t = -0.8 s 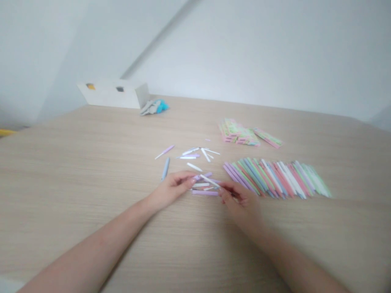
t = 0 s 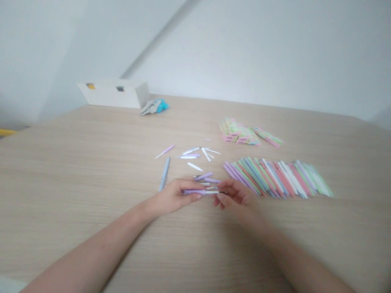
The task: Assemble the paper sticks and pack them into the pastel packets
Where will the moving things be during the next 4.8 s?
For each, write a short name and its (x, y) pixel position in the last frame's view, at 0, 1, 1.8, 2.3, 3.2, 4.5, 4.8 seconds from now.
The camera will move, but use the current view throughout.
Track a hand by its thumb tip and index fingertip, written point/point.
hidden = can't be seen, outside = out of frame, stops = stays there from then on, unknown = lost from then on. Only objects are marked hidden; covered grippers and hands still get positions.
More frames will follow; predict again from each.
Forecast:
purple pen front barrel: (194, 192) (195, 177) (195, 176) (197, 181) (199, 187) (198, 192) (197, 192)
white pen refill: (211, 192) (206, 172) (205, 170) (207, 179) (208, 186) hidden hidden
purple pen rear barrel: (212, 181) (212, 181) (213, 178) (237, 174) (231, 183) (221, 191) (222, 191)
left hand: (202, 196)/(209, 191) (197, 179)/(201, 178) (194, 178)/(199, 175) (196, 184)/(200, 180) (197, 190)/(204, 186) (201, 196)/(210, 190) (202, 196)/(211, 190)
right hand: (218, 195)/(218, 189) (232, 178)/(229, 175) (216, 178)/(215, 179) (237, 176)/(236, 171) (228, 185)/(228, 182) (219, 192)/(217, 189) (219, 192)/(217, 189)

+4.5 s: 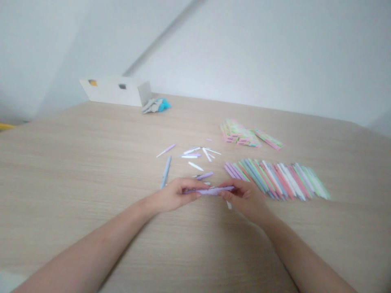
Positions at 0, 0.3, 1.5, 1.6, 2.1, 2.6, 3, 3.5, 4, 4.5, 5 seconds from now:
right hand: (219, 191)/(217, 189) (219, 192)/(217, 188) (218, 189)/(220, 199) (219, 192)/(218, 186) (222, 190)/(221, 192) (224, 189)/(221, 188) (223, 188)/(222, 189) (225, 184)/(228, 200) (224, 190)/(222, 190) (224, 187)/(228, 202) (221, 195)/(219, 201)

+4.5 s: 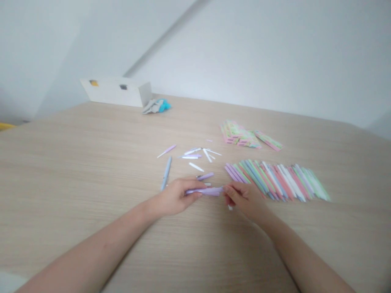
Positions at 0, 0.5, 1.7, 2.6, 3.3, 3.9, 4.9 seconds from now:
right hand: (225, 188)/(228, 203) (222, 196)/(219, 202) (217, 197)/(213, 195) (220, 192)/(219, 196) (221, 194)/(218, 190) (220, 189)/(223, 205) (220, 197)/(216, 195)

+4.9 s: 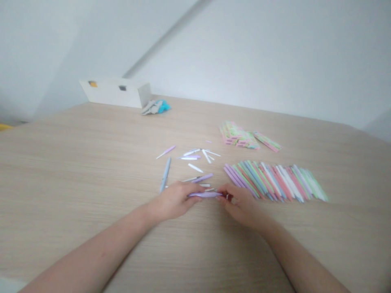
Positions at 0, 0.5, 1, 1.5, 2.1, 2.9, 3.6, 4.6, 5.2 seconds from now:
purple pen front barrel: (197, 195) (199, 195) (200, 200) (216, 169) (226, 174) (223, 170) stops
purple pen rear barrel: (216, 195) (214, 197) (212, 202) (230, 177) (234, 185) hidden hidden (237, 193) (237, 193)
purple pen barrel: (193, 157) (193, 157) (193, 157) (193, 157) (193, 157) (193, 157) (191, 157) (199, 167) (199, 167)
white pen refill: (189, 159) (189, 159) (189, 159) (189, 159) (189, 159) (189, 159) (189, 159) (188, 168) (187, 170)
left hand: (200, 198)/(208, 193) (200, 199)/(209, 193) (204, 204)/(211, 194) (190, 179)/(194, 168) (191, 186)/(197, 181) (196, 192)/(196, 188) stops
right hand: (219, 197)/(215, 196) (217, 198)/(218, 206) (214, 204)/(208, 202) (235, 179)/(234, 183) (235, 187)/(240, 192) (228, 181)/(224, 180) (196, 159)/(191, 156) (198, 170)/(198, 169) (203, 171)/(201, 166)

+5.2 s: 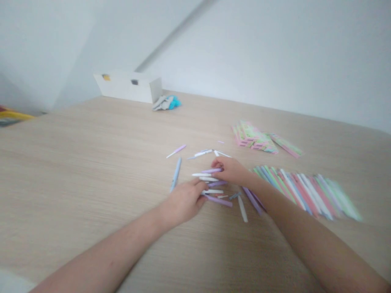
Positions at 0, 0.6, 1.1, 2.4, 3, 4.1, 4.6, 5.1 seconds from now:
purple pen barrel: (211, 170) (223, 171) (215, 174) (217, 177) (221, 179) stops
small purple pen clip: hidden hidden hidden hidden hidden (222, 154) (232, 185) (219, 200)
left hand: (205, 197)/(207, 192) (206, 198)/(208, 193) (205, 197)/(207, 193) (209, 194)/(210, 185) (203, 185)/(204, 189) (203, 187)/(202, 191) (208, 188)/(209, 196) (216, 204)/(215, 209)
right hand: (215, 174)/(212, 168) (232, 174)/(226, 174) (226, 175)/(221, 173) (225, 179)/(222, 178) (232, 154)/(226, 153) (223, 155)/(221, 156) (235, 187)/(232, 184) (219, 200)/(218, 199)

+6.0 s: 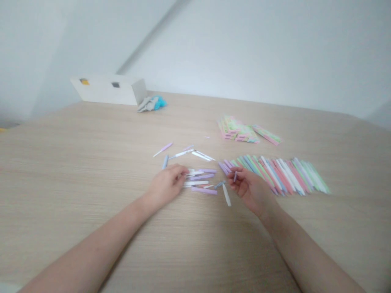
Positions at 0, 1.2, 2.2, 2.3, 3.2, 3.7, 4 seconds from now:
small purple pen clip: (235, 177) (228, 180) (212, 186) (213, 187) (214, 191) (215, 190) (217, 189)
purple pen rear barrel: (205, 190) (196, 180) (204, 185) (204, 185) (198, 182) (203, 179) (200, 181)
left hand: (184, 175)/(188, 175) (188, 178)/(188, 179) (195, 183)/(204, 181) (195, 183)/(203, 182) (197, 186)/(196, 188) (199, 188)/(202, 188) (199, 192)/(201, 189)
right hand: (236, 173)/(234, 170) (228, 178)/(226, 177) (213, 189)/(210, 189) (213, 189)/(210, 189) (215, 194)/(208, 179) (214, 192)/(212, 185) (216, 189)/(215, 181)

